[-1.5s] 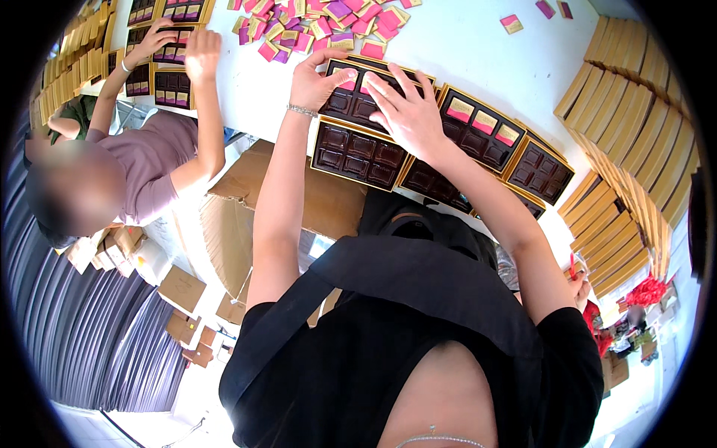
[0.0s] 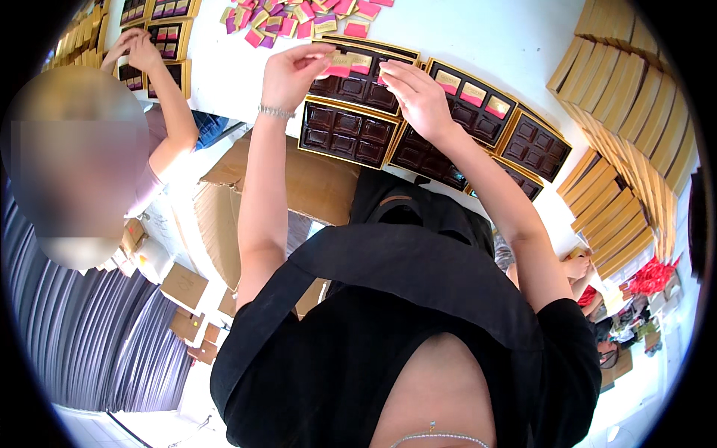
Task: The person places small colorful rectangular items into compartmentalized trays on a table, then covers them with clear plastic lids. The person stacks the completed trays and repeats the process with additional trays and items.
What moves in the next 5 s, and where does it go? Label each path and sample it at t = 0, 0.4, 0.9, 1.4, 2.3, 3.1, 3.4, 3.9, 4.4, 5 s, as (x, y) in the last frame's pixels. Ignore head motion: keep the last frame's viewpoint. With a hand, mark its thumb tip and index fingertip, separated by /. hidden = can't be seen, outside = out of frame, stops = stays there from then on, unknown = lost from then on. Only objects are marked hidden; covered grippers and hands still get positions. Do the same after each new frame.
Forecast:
pink and gold wrapped chocolate: (337, 65) (315, 119) stops
pink and gold wrapped chocolate: hidden hidden outside (387, 87) (375, 127) (370, 123) (374, 127) stops
pink and gold wrapped chocolate: hidden hidden hidden hidden hidden hidden hidden (346, 5) outside (369, 78)
pink and gold wrapped chocolate: hidden hidden hidden hidden hidden hidden hidden (410, 5) (424, 13) hidden
left hand: (328, 60)/(331, 52) (309, 115)/(308, 101) (334, 119)/(305, 89) (378, 20)/(365, 9) (360, 120)/(373, 108) (354, 157)/(353, 117) (355, 168)/(357, 125) (342, 14)/(346, 1) outside (359, 73)/(363, 59)
right hand: (391, 87)/(384, 77) (385, 95)/(379, 69) (393, 6)/outside (399, 101)/(390, 86) (386, 142)/(380, 129) (374, 168)/(370, 125) (375, 126)/(373, 105) (403, 21)/(389, 7) (433, 7)/outside (440, 16)/(432, 14)

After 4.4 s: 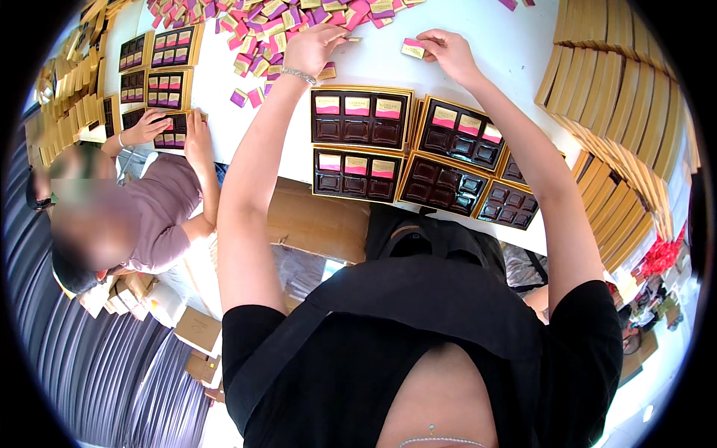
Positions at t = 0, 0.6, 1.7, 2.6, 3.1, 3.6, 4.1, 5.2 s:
pink and gold wrapped chocolate: (351, 39) (374, 123) (417, 163) (428, 173) stops
pink and gold wrapped chocolate: (413, 48) hidden (446, 175) (450, 180) stops
pink and gold wrapped chocolate: hidden hidden hidden (364, 36) (386, 36) (476, 190) stops
pink and gold wrapped chocolate: hidden hidden hidden hidden (434, 43) (514, 169) (515, 139) hidden
left hand: (343, 37)/(346, 28) (363, 118)/(365, 104) (419, 203)/(427, 165) (370, 43)/(362, 15) (388, 43)/(385, 28) (459, 196)/(473, 182) (458, 195)/(473, 181) (382, 36)/(368, 24)
right hand: (421, 41)/(414, 35) (429, 50)/(421, 49) (442, 193)/(448, 172) (405, 28)/(393, 10) (439, 53)/(431, 39) (516, 179)/(517, 169) (523, 154)/(517, 140) (400, 22)/(391, 2)

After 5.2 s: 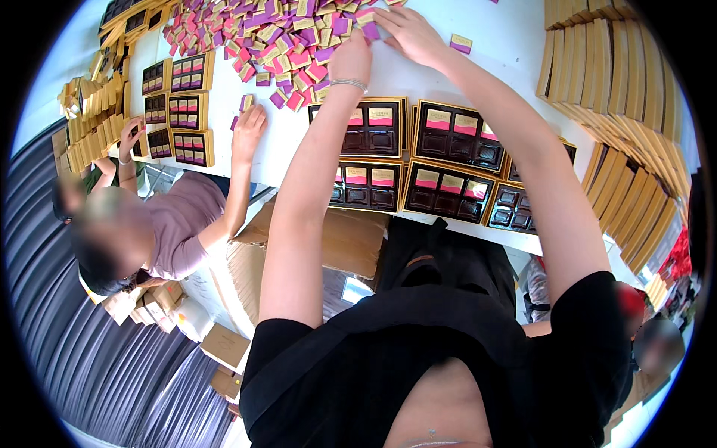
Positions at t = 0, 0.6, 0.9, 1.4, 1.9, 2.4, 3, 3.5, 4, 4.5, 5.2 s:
pink and gold wrapped chocolate: hidden (396, 58) (521, 130) (547, 146) (541, 146) hidden hidden (546, 152) stops
pink and gold wrapped chocolate: hidden (437, 38) (560, 137) (557, 146) (555, 149) hidden hidden (561, 155) stops
pink and gold wrapped chocolate: hidden hidden hidden hidden hidden hidden (372, 45) (509, 204) (503, 188) (506, 197) (506, 197)
pink and gold wrapped chocolate: hidden hidden hidden hidden hidden (388, 23) (416, 38) (527, 197) (520, 191) (525, 201) (525, 201)
left hand: (373, 49)/(358, 40) (386, 52)/(388, 40) (521, 116)/(528, 105) (538, 152)/(549, 136) (525, 173)/(540, 150) (347, 47)/(349, 29) (375, 52)/(364, 35) (500, 209)/(509, 199) (490, 231)/(505, 193) (338, 59)/(337, 50) (308, 59)/(306, 52)
right hand: (388, 34)/(375, 15) (439, 36)/(433, 31) (565, 133)/(563, 128) (562, 162)/(567, 143) (551, 169)/(560, 150) (409, 31)/(389, 19) (415, 41)/(417, 36) (526, 204)/(534, 190) (501, 219)/(519, 189) (462, 96)/(444, 78) (341, 36)/(324, 26)

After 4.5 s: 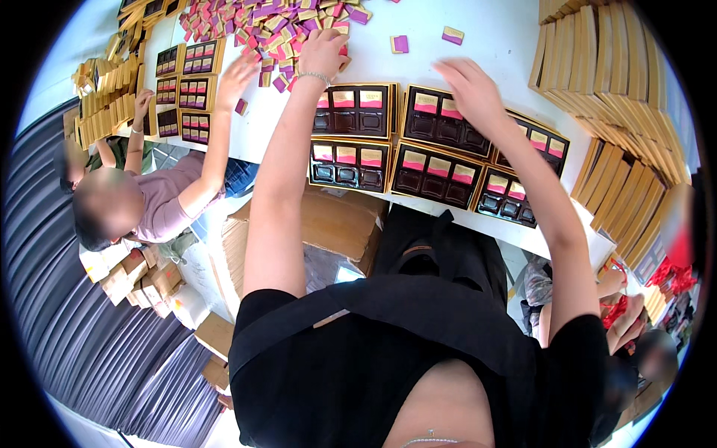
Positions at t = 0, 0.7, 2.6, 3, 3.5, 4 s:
pink and gold wrapped chocolate: hidden (307, 49) hidden (536, 196) stops
purple and gold wrapped chocolate: hidden hidden hidden outside (434, 10) (426, 57)
left hand: (343, 48)/(344, 40) (314, 44)/(313, 38) (404, 52)/(387, 36) (406, 35)/(404, 30) (412, 35)/(409, 19) (431, 34)/(424, 25)
right hand: (456, 84)/(438, 66) (348, 27)/(333, 17) (494, 180)/(507, 151) (490, 1)/outside (434, 35)/(433, 5) (468, 63)/(458, 43)

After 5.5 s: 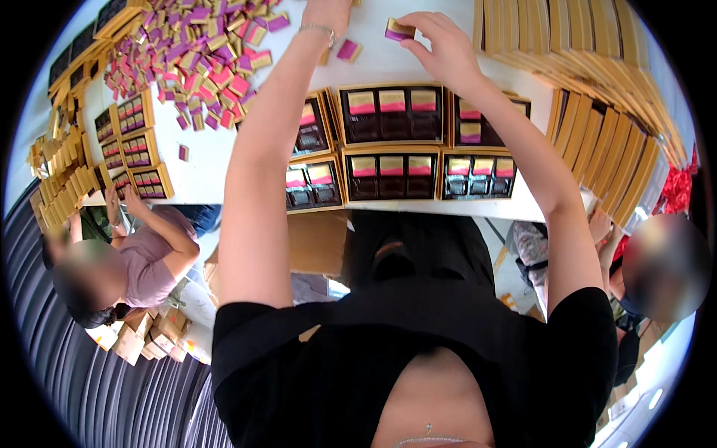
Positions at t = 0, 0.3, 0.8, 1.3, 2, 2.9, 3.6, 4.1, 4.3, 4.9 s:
purple and gold wrapped chocolate: (400, 30) (398, 131) (392, 125) stops
purple and gold wrapped chocolate: hidden (336, 28) (367, 125) stops
purple and gold wrapped chocolate: (350, 50) (350, 50) (350, 50) (350, 50) (386, 26) (423, 124) stops
purple and gold wrapped chocolate: (348, 50) (348, 50) (348, 50) (348, 50) (307, 32) (294, 142) (312, 138) stops
purple and gold wrapped chocolate: hidden hidden hidden hidden hidden hidden (326, 22) (272, 140) (275, 145) (282, 141)
purple and gold wrapped chocolate: hidden hidden hidden hidden hidden hidden hidden hidden (237, 148) (259, 149)
left hand: (351, 2)/outside (354, 37)/(338, 31) (362, 123)/(354, 120) (355, 121)/(355, 106) (316, 35)/(302, 17) (301, 147)/(293, 131) (306, 112)/(297, 87) (251, 50)/(248, 38) (240, 141)/(237, 140) (265, 138)/(253, 143)
right hand: (405, 45)/(399, 28) (414, 138)/(404, 123) (403, 154)/(393, 130) (390, 107)/(383, 96) (399, 24)/(395, 6) (437, 146)/(426, 122) (343, 26)/(331, 16) (299, 133)/(280, 127) (292, 147)/(282, 139) (303, 164)/(290, 139)

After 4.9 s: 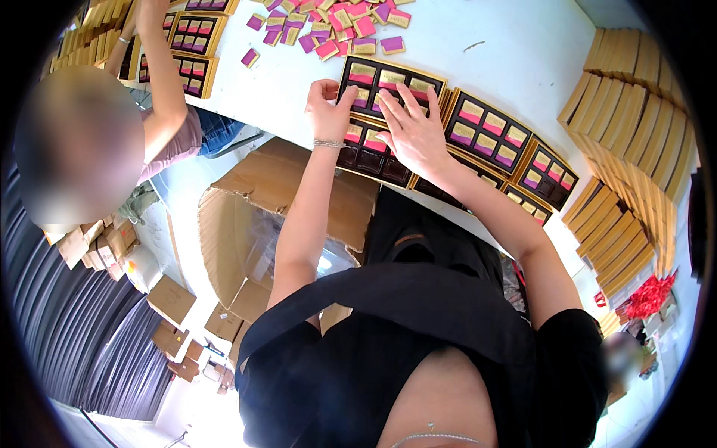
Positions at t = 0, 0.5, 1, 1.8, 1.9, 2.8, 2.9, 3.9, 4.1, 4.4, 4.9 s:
purple and gold wrapped chocolate: hidden (326, 50) (331, 86) (340, 153) (342, 150) (345, 157) stops
purple and gold wrapped chocolate: hidden hidden (408, 20) (365, 165) stops
purple and gold wrapped chocolate: hidden hidden hidden hidden hidden hidden hidden (451, 27) (453, 25) (449, 75) (433, 182)
purple and gold wrapped chocolate: hidden hidden hidden hidden hidden hidden hidden (486, 23) (504, 50) (505, 50) (451, 189)
left hand: (354, 90)/(336, 88) (337, 58)/(327, 43) (361, 44)/(384, 42) (345, 147)/(324, 132) (339, 139)/(327, 126) (334, 137)/(313, 127) (313, 118)/(296, 109) (445, 35)/(454, 16) (447, 38)/(460, 23) (446, 33)/(439, 19) (421, 193)/(436, 180)
right hand: (382, 134)/(385, 105) (391, 49)/(380, 37) (413, 35)/(408, 31) (379, 181)/(370, 160) (380, 189)/(370, 162) (396, 153)/(385, 124) (422, 89)/(412, 69) (493, 50)/(485, 39) (504, 54)/(505, 40) (507, 59)/(509, 46) (462, 207)/(457, 192)

